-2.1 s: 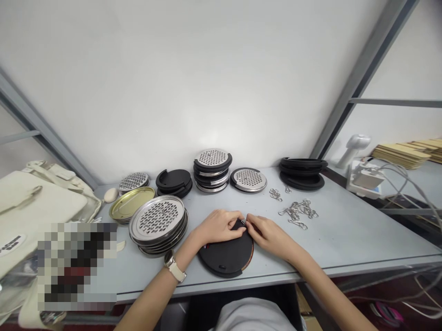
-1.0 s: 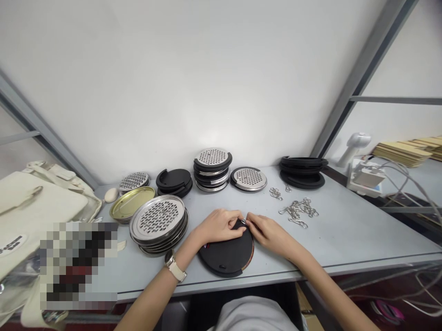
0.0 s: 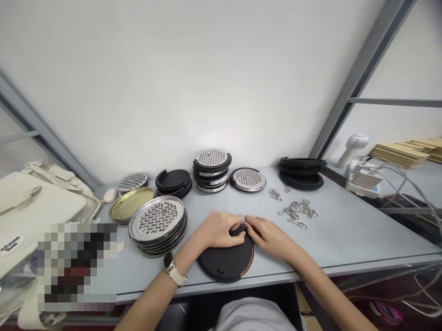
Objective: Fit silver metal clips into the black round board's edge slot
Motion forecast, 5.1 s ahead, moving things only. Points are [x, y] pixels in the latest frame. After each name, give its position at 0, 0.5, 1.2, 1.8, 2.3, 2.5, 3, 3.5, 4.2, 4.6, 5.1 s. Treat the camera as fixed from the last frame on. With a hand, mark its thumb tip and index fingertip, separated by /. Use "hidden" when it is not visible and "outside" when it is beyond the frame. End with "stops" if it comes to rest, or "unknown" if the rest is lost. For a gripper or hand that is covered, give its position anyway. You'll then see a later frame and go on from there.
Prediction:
left hand: [242, 233]/[235, 231] [242, 231]/[238, 229] [242, 231]/[242, 224] [242, 232]/[246, 222] [241, 231]/[245, 219] [238, 228]/[244, 218] [240, 233]/[246, 219] [242, 232]/[245, 218] [241, 233]/[246, 220] stops

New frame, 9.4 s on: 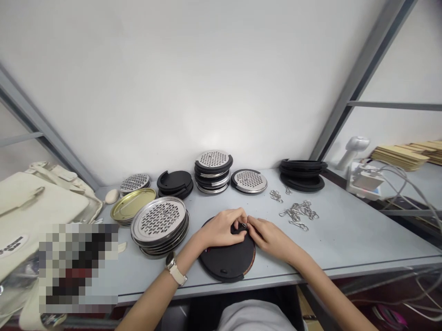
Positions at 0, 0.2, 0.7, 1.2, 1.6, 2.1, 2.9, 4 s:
right hand: [249, 227]/[244, 231] [249, 226]/[243, 230] [248, 226]/[244, 230] [248, 226]/[245, 231] [248, 225]/[246, 231] [250, 222]/[255, 230] [248, 226]/[245, 232] [247, 225]/[239, 227]

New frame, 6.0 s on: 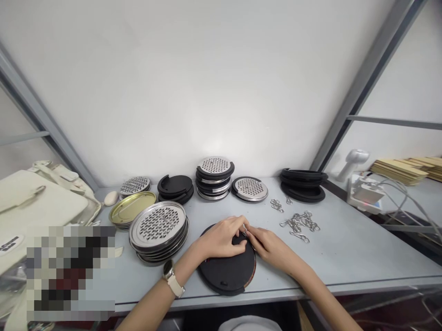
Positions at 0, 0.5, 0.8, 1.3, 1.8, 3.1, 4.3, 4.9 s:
right hand: [248, 234]/[242, 238] [248, 233]/[241, 238] [248, 233]/[240, 236] [248, 232]/[246, 240] [247, 230]/[250, 242] [248, 234]/[246, 242] [247, 232]/[249, 241] [248, 231]/[250, 240]

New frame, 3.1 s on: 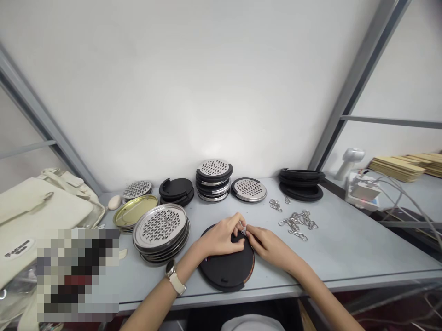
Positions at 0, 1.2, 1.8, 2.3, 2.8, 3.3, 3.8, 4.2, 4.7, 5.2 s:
left hand: [241, 242]/[245, 229] [242, 240]/[246, 228] [243, 238]/[247, 230] [243, 238]/[248, 230] [242, 239]/[247, 228] [240, 237]/[248, 227] [240, 236]/[236, 234] [240, 239]/[237, 236] [241, 239]/[241, 232] [241, 238]/[241, 230]
right hand: [247, 234]/[246, 241] [246, 231]/[248, 240] [247, 231]/[249, 239] [249, 237]/[251, 242] [248, 232]/[246, 239] [253, 226]/[256, 234] [252, 227]/[255, 234] [248, 232]/[251, 240] [248, 233]/[252, 241] [247, 232]/[245, 238]

